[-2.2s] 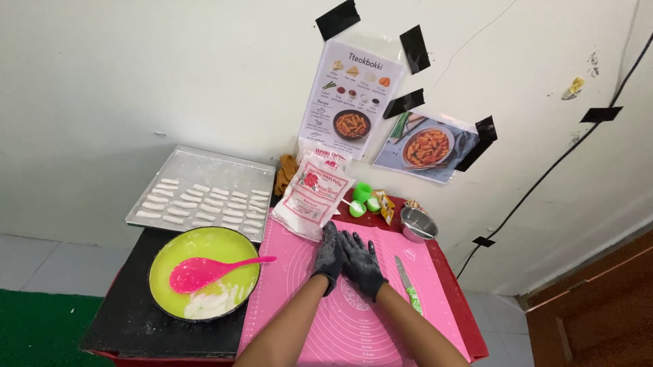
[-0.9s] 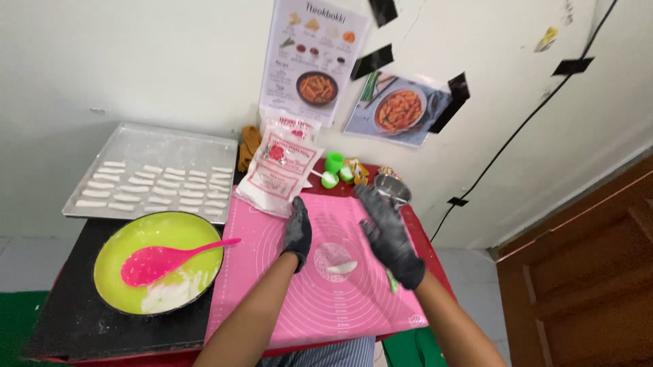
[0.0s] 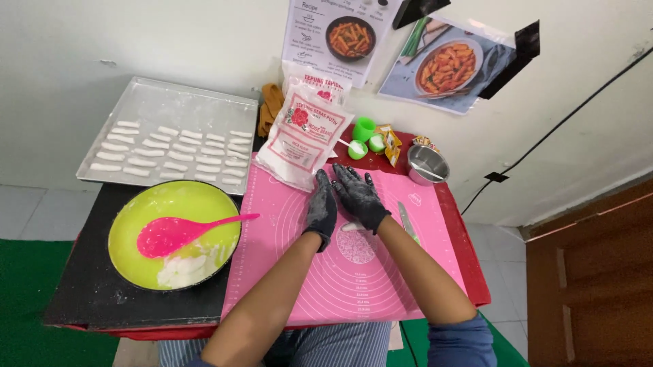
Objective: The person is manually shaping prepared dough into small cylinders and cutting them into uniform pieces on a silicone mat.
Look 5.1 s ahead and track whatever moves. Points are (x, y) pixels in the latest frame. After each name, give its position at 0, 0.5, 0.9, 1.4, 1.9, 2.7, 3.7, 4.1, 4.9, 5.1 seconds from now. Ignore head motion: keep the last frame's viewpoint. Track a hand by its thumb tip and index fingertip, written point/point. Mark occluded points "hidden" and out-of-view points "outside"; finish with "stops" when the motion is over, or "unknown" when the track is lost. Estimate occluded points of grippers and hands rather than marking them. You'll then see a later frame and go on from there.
white dough log: (353, 226) (360, 240) (366, 252) (352, 247) (346, 228) hidden (356, 254) (350, 250) (348, 241) (347, 241)
left hand: (324, 175)/(324, 176) (324, 174)/(326, 175) (330, 184)/(325, 176) (327, 174)/(328, 175) (317, 164)/(331, 178) (340, 205)/(332, 186) (315, 171)/(327, 181) (320, 165)/(337, 183) (316, 166)/(333, 182) (322, 171)/(337, 183)
right hand: (333, 185)/(334, 166) (336, 224)/(334, 198) (379, 240)/(372, 210) (343, 221)/(343, 195) (328, 203)/(328, 175) (343, 243)/(341, 215) (349, 252)/(352, 223) (344, 227)/(345, 202) (333, 233)/(334, 192) (343, 223)/(339, 198)

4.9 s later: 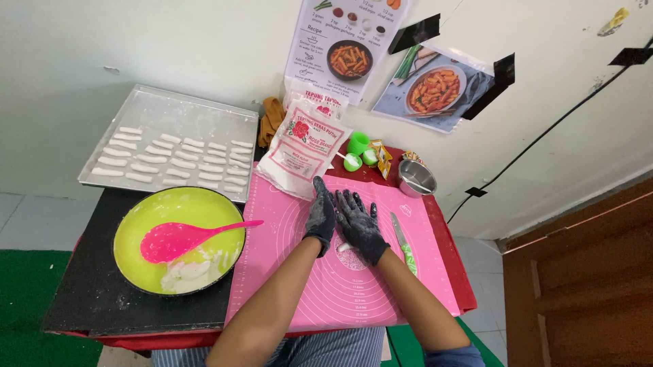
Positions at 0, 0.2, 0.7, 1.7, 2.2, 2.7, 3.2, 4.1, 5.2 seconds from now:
green-handled knife: (404, 245) (404, 245) (404, 245) (404, 245) (404, 245) (404, 245) (410, 236) (388, 266) (384, 267)
white dough log: (347, 247) (346, 247) (359, 253) (345, 231) (354, 242) (363, 254) (363, 254) (369, 251) (372, 252)
left hand: (319, 174)/(332, 190) (324, 179)/(336, 191) (317, 177)/(323, 180) (316, 174)/(330, 187) (333, 191)/(322, 179) (340, 187)/(341, 177) (363, 214)/(355, 205) (384, 248)/(351, 247) (389, 250)/(355, 256)
right hand: (333, 239)/(334, 200) (343, 230)/(339, 206) (389, 246)/(387, 222) (328, 196)/(331, 178) (336, 253)/(333, 224) (410, 250)/(423, 227) (402, 244)/(415, 225) (376, 288)/(381, 260) (372, 284)/(375, 257)

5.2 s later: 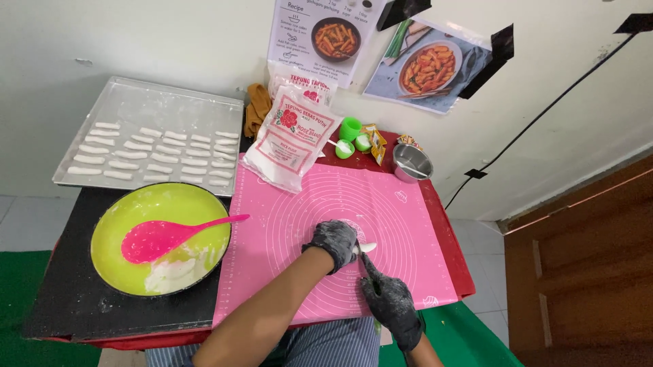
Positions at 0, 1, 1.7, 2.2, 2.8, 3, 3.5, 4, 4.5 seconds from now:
green-handled knife: (367, 269) (311, 277) (395, 248) (383, 240) stops
white dough log: (362, 248) (365, 250) (365, 250) (359, 251) (364, 250) (360, 242) (352, 223) (360, 239) (369, 255)
left hand: (379, 246)/(345, 253) (288, 243)/(279, 241) (286, 247)/(279, 229) (286, 252)/(280, 237) stops
right hand: (364, 281)/(366, 253) (310, 273)/(313, 240) (396, 243)/(401, 227) (355, 260)/(347, 240) (368, 244)/(359, 220) (346, 240)/(339, 214) (341, 210)/(333, 176) (334, 233)/(333, 205) (379, 249)/(378, 222)

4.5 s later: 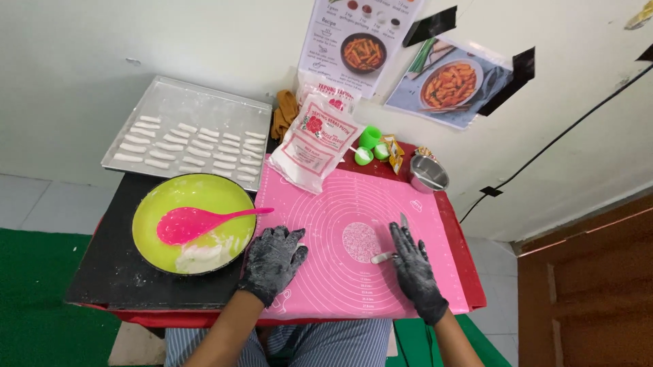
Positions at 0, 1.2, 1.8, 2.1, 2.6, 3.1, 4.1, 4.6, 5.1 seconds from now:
white dough log: (383, 258) hidden (376, 260) (371, 261) (365, 246) (360, 234) (354, 231) (352, 230) (363, 255)
right hand: (393, 253)/(393, 227) (343, 235)/(344, 209) (382, 260)/(382, 229) (371, 258)/(370, 226) (359, 245)/(356, 217) (337, 189)/(336, 174) (332, 204)/(329, 184) (338, 193)/(338, 176) (373, 245)/(366, 218)

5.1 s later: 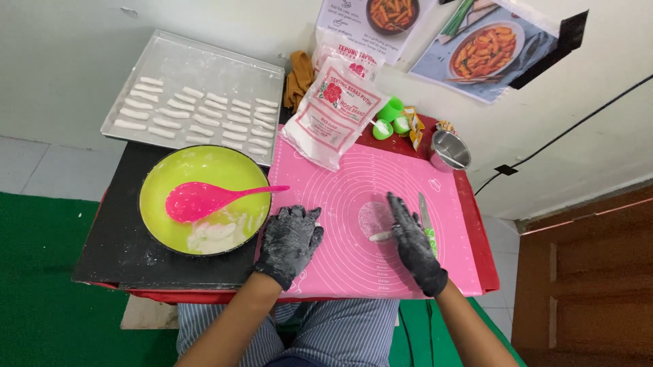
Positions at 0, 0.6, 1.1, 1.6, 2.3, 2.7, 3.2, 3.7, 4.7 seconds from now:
green-handled knife: (428, 226) (428, 226) (428, 226) (428, 226) (428, 226) (429, 229) (427, 231) (390, 233) (390, 232)
white dough log: (381, 236) (366, 209) hidden hidden (377, 213) stops
left hand: (321, 229)/(317, 211) (321, 228)/(316, 211) (320, 229)/(316, 212) (325, 230)/(318, 211) (324, 243)/(321, 218) (324, 236)/(319, 221) (322, 234)/(319, 221) (326, 238)/(321, 223) (322, 236)/(323, 228)
right hand: (392, 227)/(386, 198) (346, 173)/(347, 151) (342, 190)/(346, 164) (349, 211)/(350, 183) (444, 225)/(464, 201) (423, 238)/(434, 227) (420, 238)/(429, 222) (388, 249)/(391, 225) (388, 248)/(393, 224)

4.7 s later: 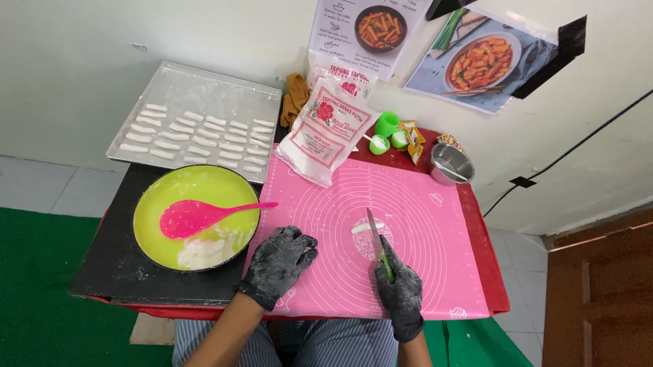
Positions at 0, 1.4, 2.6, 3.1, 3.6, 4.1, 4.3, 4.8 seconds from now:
green-handled knife: (381, 248) (379, 249) (376, 250) (374, 251) (366, 255) (369, 252) (377, 250) (397, 250)
right hand: (380, 264)/(387, 239) (378, 264)/(384, 240) (376, 265)/(379, 241) (374, 266)/(377, 241) (368, 272)/(368, 246) (373, 268)/(375, 243) (381, 265)/(384, 242) (398, 263)/(401, 241)

